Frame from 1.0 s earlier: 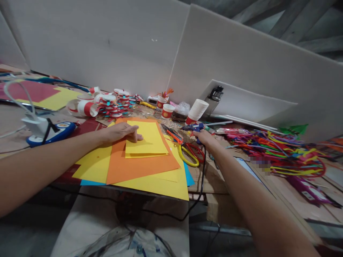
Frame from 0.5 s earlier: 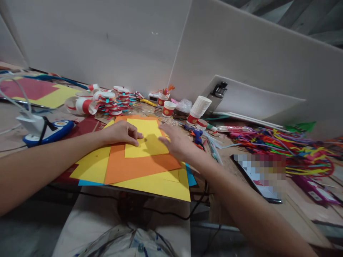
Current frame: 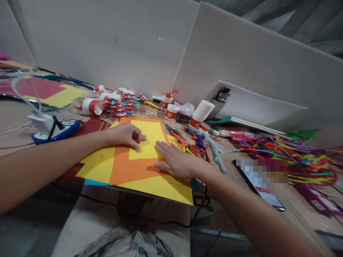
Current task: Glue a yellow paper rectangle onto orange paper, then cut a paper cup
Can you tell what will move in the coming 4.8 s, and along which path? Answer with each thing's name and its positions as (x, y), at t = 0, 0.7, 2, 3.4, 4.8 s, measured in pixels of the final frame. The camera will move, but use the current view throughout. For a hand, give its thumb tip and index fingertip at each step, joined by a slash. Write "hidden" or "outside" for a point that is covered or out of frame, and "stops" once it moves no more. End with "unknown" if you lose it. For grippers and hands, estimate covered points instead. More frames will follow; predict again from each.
left hand: (140, 151)/(137, 143) (138, 151)/(136, 144) (157, 150)/(152, 133) (150, 148)/(150, 146) (144, 144)/(142, 144)
right hand: (152, 163)/(154, 144) (149, 163)/(152, 143) (150, 159)/(155, 142) (156, 154)/(155, 153) (162, 143)/(161, 141)

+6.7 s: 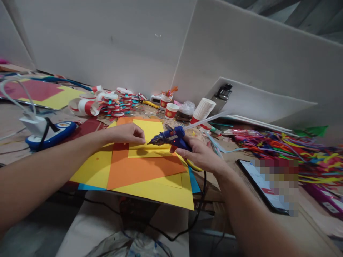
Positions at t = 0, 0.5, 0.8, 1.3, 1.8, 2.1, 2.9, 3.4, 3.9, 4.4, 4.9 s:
blue hot glue gun: (171, 136) (166, 142) (178, 141) (182, 140) (157, 141) (151, 141) (152, 142) (153, 143) (149, 141) (168, 143) (163, 142)
right hand: (175, 149)/(170, 140) (168, 152)/(165, 143) (180, 149)/(178, 144) (185, 150)/(180, 145) (160, 153)/(158, 146) (153, 152)/(151, 144) (154, 153)/(152, 144) (156, 155)/(153, 146) (151, 153)/(149, 145) (169, 154)/(167, 150) (166, 153)/(163, 147)

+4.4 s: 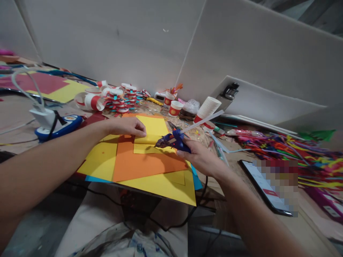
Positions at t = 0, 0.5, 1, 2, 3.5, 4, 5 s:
blue hot glue gun: (173, 140) (168, 139) (173, 139) (190, 140) (173, 140) (163, 140) (165, 142)
right hand: (173, 151)/(171, 147) (170, 150)/(167, 144) (173, 150)/(171, 145) (192, 150)/(188, 146) (175, 150)/(172, 146) (167, 151)/(164, 146) (166, 153)/(163, 147)

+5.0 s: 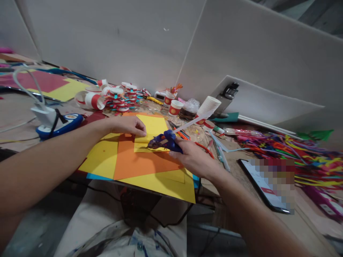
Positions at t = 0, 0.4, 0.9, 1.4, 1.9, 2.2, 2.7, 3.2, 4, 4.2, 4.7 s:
blue hot glue gun: (166, 141) (178, 141) (192, 142) (190, 143) (190, 142) (194, 137) (203, 128) (201, 135) stops
left hand: (146, 137)/(142, 139) (146, 137)/(141, 139) (147, 137)/(140, 139) (146, 137)/(140, 139) (146, 137)/(140, 139) (147, 138)/(141, 141) (149, 144)/(143, 142) (147, 150)/(143, 143) (141, 153)/(144, 141) (141, 153)/(144, 140) (134, 153)/(142, 141)
right hand: (166, 151)/(163, 146) (179, 151)/(176, 147) (193, 152)/(187, 146) (192, 154)/(186, 147) (190, 151)/(186, 146) (195, 147)/(194, 148) (200, 131)/(201, 135) (154, 159)/(153, 139) (137, 171)/(140, 142) (151, 169)/(150, 146) (163, 165)/(164, 146)

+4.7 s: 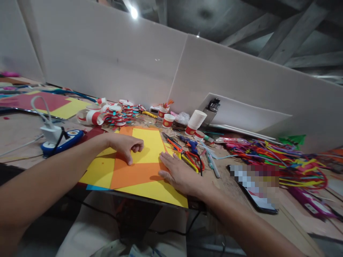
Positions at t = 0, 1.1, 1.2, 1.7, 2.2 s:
left hand: (131, 164)/(138, 152) (139, 161)/(148, 151) (139, 161)/(148, 153) (140, 158)/(147, 153) (142, 159)/(147, 153)
right hand: (158, 173)/(158, 156) (150, 159)/(147, 155) stops

